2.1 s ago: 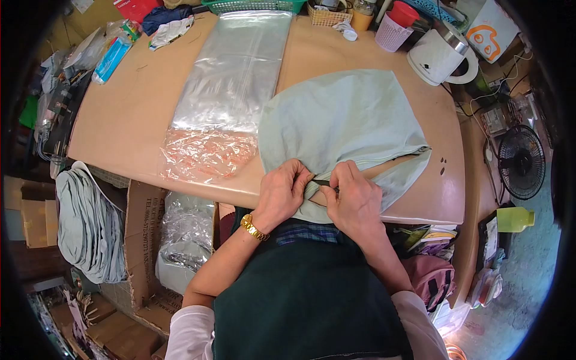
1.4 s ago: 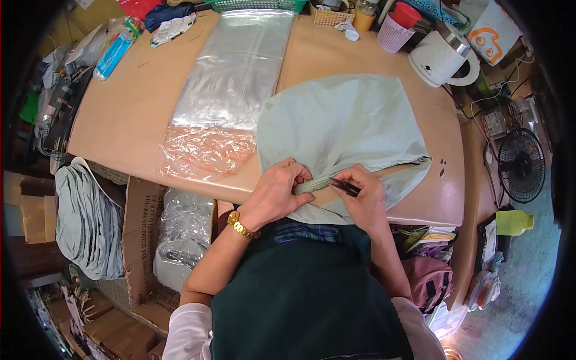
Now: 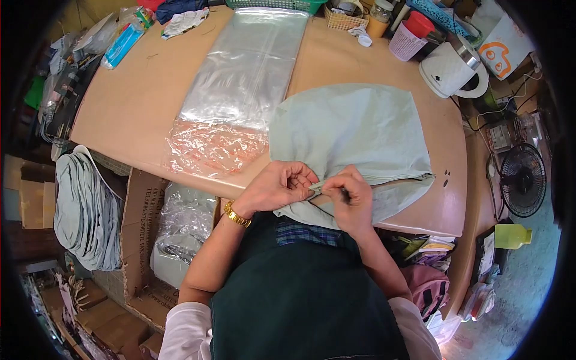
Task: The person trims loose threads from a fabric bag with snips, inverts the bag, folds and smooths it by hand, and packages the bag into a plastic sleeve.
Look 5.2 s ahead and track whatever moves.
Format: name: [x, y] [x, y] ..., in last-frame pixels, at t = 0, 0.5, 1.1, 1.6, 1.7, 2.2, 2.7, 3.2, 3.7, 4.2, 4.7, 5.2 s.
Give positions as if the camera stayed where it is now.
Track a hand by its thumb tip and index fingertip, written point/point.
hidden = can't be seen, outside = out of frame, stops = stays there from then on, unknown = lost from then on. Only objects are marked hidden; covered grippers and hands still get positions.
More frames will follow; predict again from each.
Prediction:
pale green fabric shoulder bag: [349, 138] [348, 138] [348, 139] [340, 141] [341, 142] [335, 142] [335, 146] [327, 145] [343, 137] [344, 136] [339, 134] [332, 124]
black thread snips: [345, 193] [342, 188] [338, 193] [365, 177] [364, 177] [417, 188] [423, 171] [417, 118] stops
left hand: [311, 193]/[315, 183] [311, 191]/[314, 178] [312, 192]/[315, 177] [300, 202]/[286, 186] [301, 203]/[287, 186] [278, 184]/[270, 176] [244, 161]/[238, 173] [270, 196]/[244, 180] [276, 220]/[275, 190] [274, 191]/[272, 195] [311, 206]/[313, 187] [386, 217]/[406, 194]
right hand: [324, 189]/[326, 186] [334, 193]/[346, 181] [325, 195]/[344, 189] [356, 180]/[369, 165] [356, 180]/[368, 166] [405, 180]/[415, 177] [416, 173]/[418, 169] [353, 165]/[357, 143] [305, 174]/[310, 174] [304, 181]/[310, 179] [409, 166]/[420, 165] [405, 158]/[405, 173]

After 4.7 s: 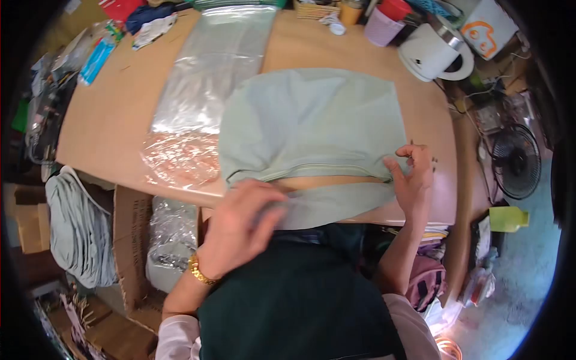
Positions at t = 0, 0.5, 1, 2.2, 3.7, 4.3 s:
pale green fabric shoulder bag: [311, 130] [303, 120] [303, 146] outside [311, 139] [325, 142]
left hand: [280, 213]/[279, 194] [365, 217]/[385, 191] [342, 258]/[367, 225] outside [244, 170]/[241, 165] [212, 143]/[213, 149]
right hand: [390, 159]/[401, 157] [385, 150]/[386, 166] [393, 157]/[393, 166] [539, 122]/[539, 118] [377, 186]/[380, 182] [392, 168]/[403, 167]

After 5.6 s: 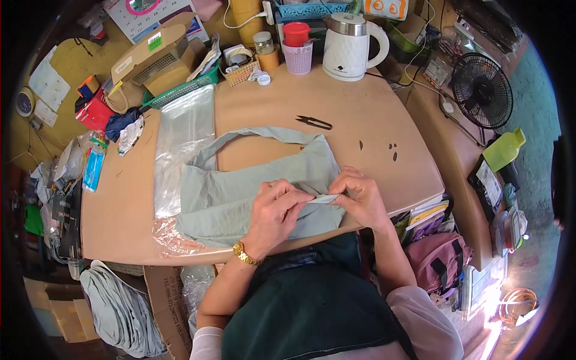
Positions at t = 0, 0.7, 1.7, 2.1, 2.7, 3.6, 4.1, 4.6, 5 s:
pale green fabric shoulder bag: [256, 187] [263, 190] [279, 189] [278, 192] [285, 190] [284, 193] [279, 187] [298, 182] [287, 180]
left hand: [305, 206]/[309, 198] [312, 163]/[308, 159] [197, 194]/[190, 197] [228, 227]/[229, 226] [229, 229]/[238, 233] [209, 209]/[204, 209] [217, 197]/[217, 209] [172, 213]/[185, 224] [239, 230]/[248, 228]
right hand: [328, 202]/[334, 196] [343, 195]/[338, 208] [345, 163]/[348, 168] [360, 155]/[363, 162] [353, 198]/[372, 175] [366, 167]/[375, 155] [350, 164]/[353, 165] [363, 162]/[367, 163] [235, 182]/[242, 173]

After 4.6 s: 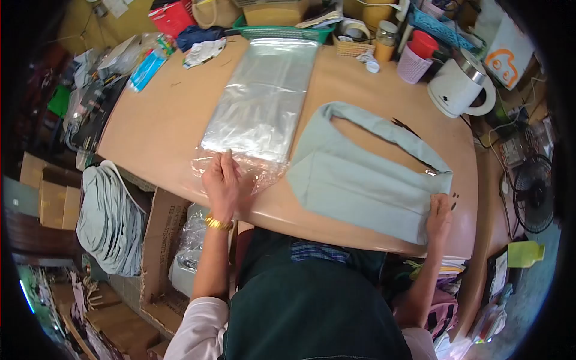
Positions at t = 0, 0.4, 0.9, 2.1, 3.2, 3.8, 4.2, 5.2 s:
pale green fabric shoulder bag: [364, 182] [371, 179] [368, 187] [366, 193] [319, 189] [297, 186] [308, 186] [331, 186]
left hand: [231, 152]/[238, 169] [300, 205]/[306, 205] [316, 209]/[308, 201] [302, 214]/[295, 200] [326, 218]/[334, 187] [355, 186]/[356, 169] [368, 230]/[371, 222] [373, 235]/[375, 228]
right hand: [430, 196]/[432, 199] [318, 153]/[329, 148] [323, 150]/[329, 157] [317, 159]/[321, 166] [387, 201]/[407, 182] [369, 227]/[378, 239] [370, 227]/[378, 222] [414, 190]/[424, 182]

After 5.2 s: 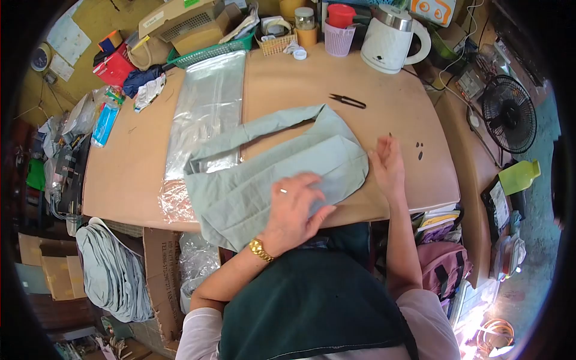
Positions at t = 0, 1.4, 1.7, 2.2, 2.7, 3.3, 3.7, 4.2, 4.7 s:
pale green fabric shoulder bag: [279, 175] [307, 157] [305, 152] [304, 164] [309, 165] [302, 194] [296, 187] [298, 182] [313, 175]
left hand: [330, 207]/[327, 200] [232, 198]/[232, 197] [234, 192]/[222, 166] [229, 208]/[236, 197] [298, 187]/[293, 159] [289, 178]/[279, 150] [201, 132]/[232, 128] [211, 146]/[225, 136] [318, 216]/[309, 174]
right hand: [369, 153]/[377, 142] [388, 187]/[388, 184] [390, 175]/[396, 167] [391, 185]/[393, 180] [332, 184]/[339, 149] [326, 146]/[339, 129] [395, 121]/[357, 121] [405, 130]/[370, 118] [381, 145]/[394, 122]

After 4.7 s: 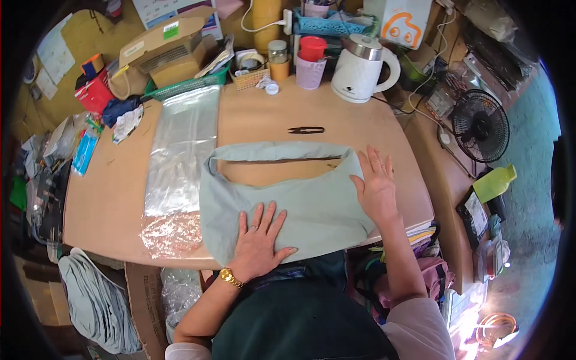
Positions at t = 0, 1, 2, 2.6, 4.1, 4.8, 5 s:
pale green fabric shoulder bag: [286, 211] [299, 213] [273, 213] [264, 215] [225, 199] [217, 206] [218, 210]
left hand: [294, 250]/[283, 211] [346, 160]/[330, 149] [239, 212]/[224, 177] [217, 262]/[215, 254] [278, 196]/[260, 198] [246, 133]/[240, 146] [260, 141]/[250, 153]
right hand: [351, 178]/[363, 155] [313, 234]/[323, 198] [306, 215]/[313, 182] [333, 244]/[330, 226] [274, 130]/[267, 136] [279, 137]/[272, 148] [273, 139]/[270, 151]

